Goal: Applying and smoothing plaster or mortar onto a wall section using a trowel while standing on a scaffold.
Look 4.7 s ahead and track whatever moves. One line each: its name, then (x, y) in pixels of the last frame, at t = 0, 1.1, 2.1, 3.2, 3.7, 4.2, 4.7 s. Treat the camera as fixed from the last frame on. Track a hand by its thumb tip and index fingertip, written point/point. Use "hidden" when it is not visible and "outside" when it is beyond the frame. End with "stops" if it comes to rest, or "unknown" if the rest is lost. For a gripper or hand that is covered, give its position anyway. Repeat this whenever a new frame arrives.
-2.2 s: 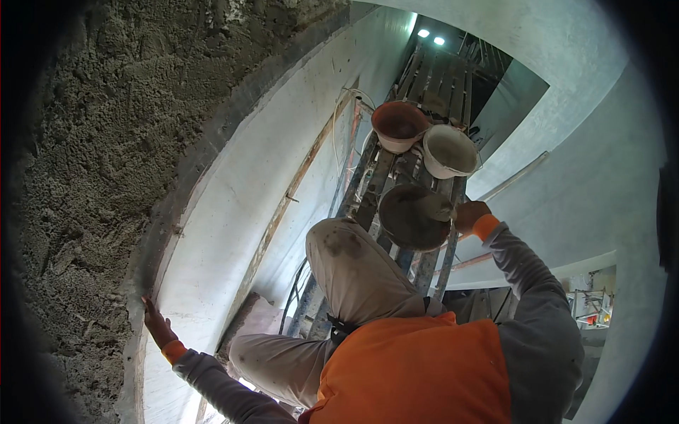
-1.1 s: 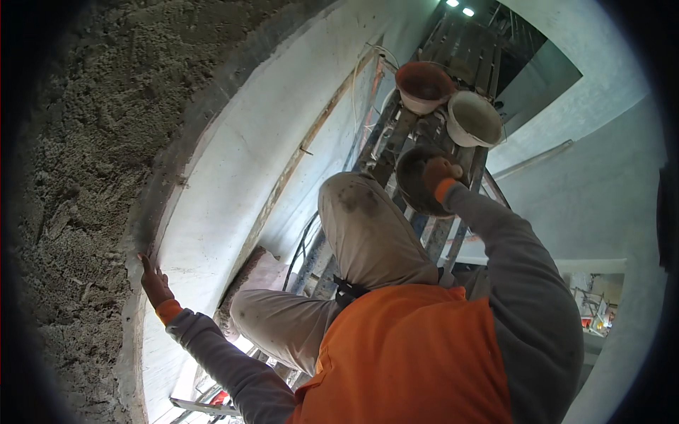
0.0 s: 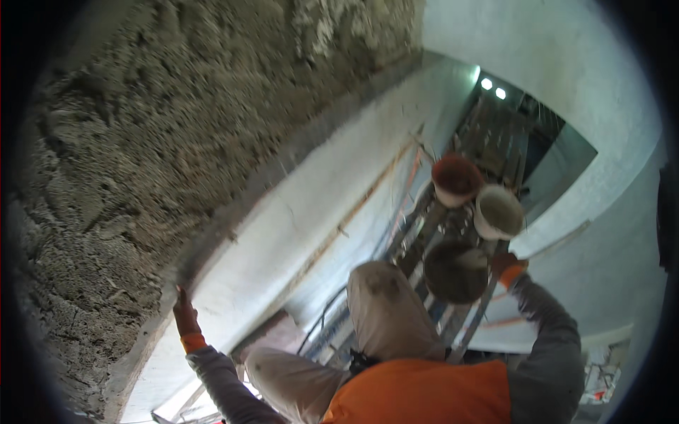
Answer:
wooden-handled trowel: (483, 261) (465, 295) (474, 297) (266, 80) (316, 93) (231, 68) (400, 41)
left hand: (185, 291)/(182, 284) (176, 284)/(182, 286) (175, 282)/(177, 285) (183, 276)/(188, 286) (177, 275)/(188, 284) stops
right hand: (491, 267)/(492, 265) (461, 299)/(462, 303) (478, 296)/(473, 297) (249, 110)/(256, 99) (288, 95)/(292, 97) (204, 71)/(207, 76) (349, 35)/(359, 37)

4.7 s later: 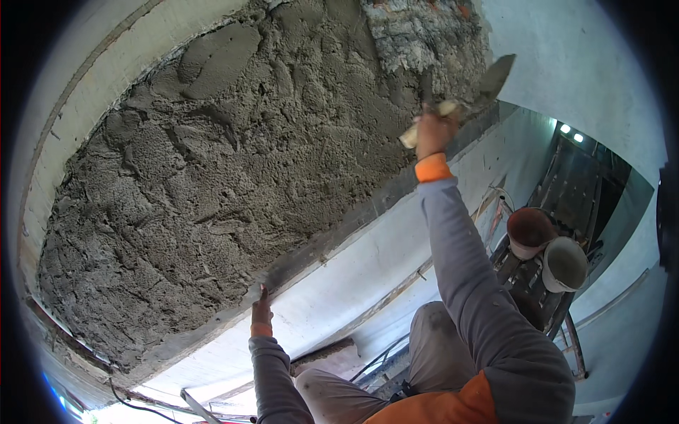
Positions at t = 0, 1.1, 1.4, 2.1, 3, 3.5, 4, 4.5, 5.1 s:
wooden-handled trowel: (467, 104) (394, 129) (441, 131) (470, 256) (538, 320) (523, 341) (518, 346) (527, 334) (538, 218)
left hand: (261, 282)/(272, 297) (260, 283)/(261, 294) (262, 282)/(270, 295) (261, 285)/(272, 297) (263, 285)/(267, 292) (256, 285)/(255, 292) (257, 284)/(258, 289) stops
right hand: (426, 101)/(435, 101) (389, 126)/(385, 124) (422, 137)/(421, 127) (465, 286)/(463, 277) (543, 329)/(545, 328) (521, 345)/(522, 344) (519, 345)/(519, 350) (531, 335)/(525, 338) (550, 206)/(549, 192)

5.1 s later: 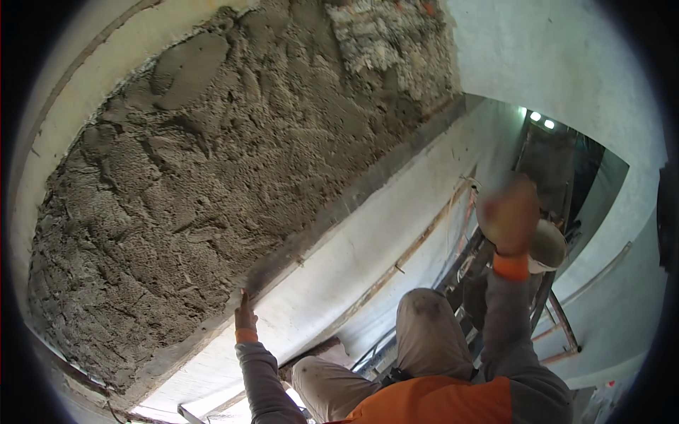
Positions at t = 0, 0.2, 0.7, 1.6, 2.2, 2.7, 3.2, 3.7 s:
wooden-handled trowel: (507, 201) (490, 99) (334, 142) (291, 72) (444, 69) (383, 221) (485, 262) (532, 313)
left hand: (241, 289)/(245, 295) (242, 287)/(249, 296) (237, 290)/(242, 295) (239, 288)/(247, 296) (242, 287)/(244, 299) (243, 290)/(250, 297) (262, 283)/(248, 282) (262, 273)/(250, 305)
right hand: (518, 188)/(516, 176) (448, 95)/(465, 92) (314, 168)/(319, 157) (270, 66)/(272, 70) (399, 66)/(408, 66) (375, 247)/(376, 234) (477, 283)/(479, 276) (520, 333)/(524, 327)

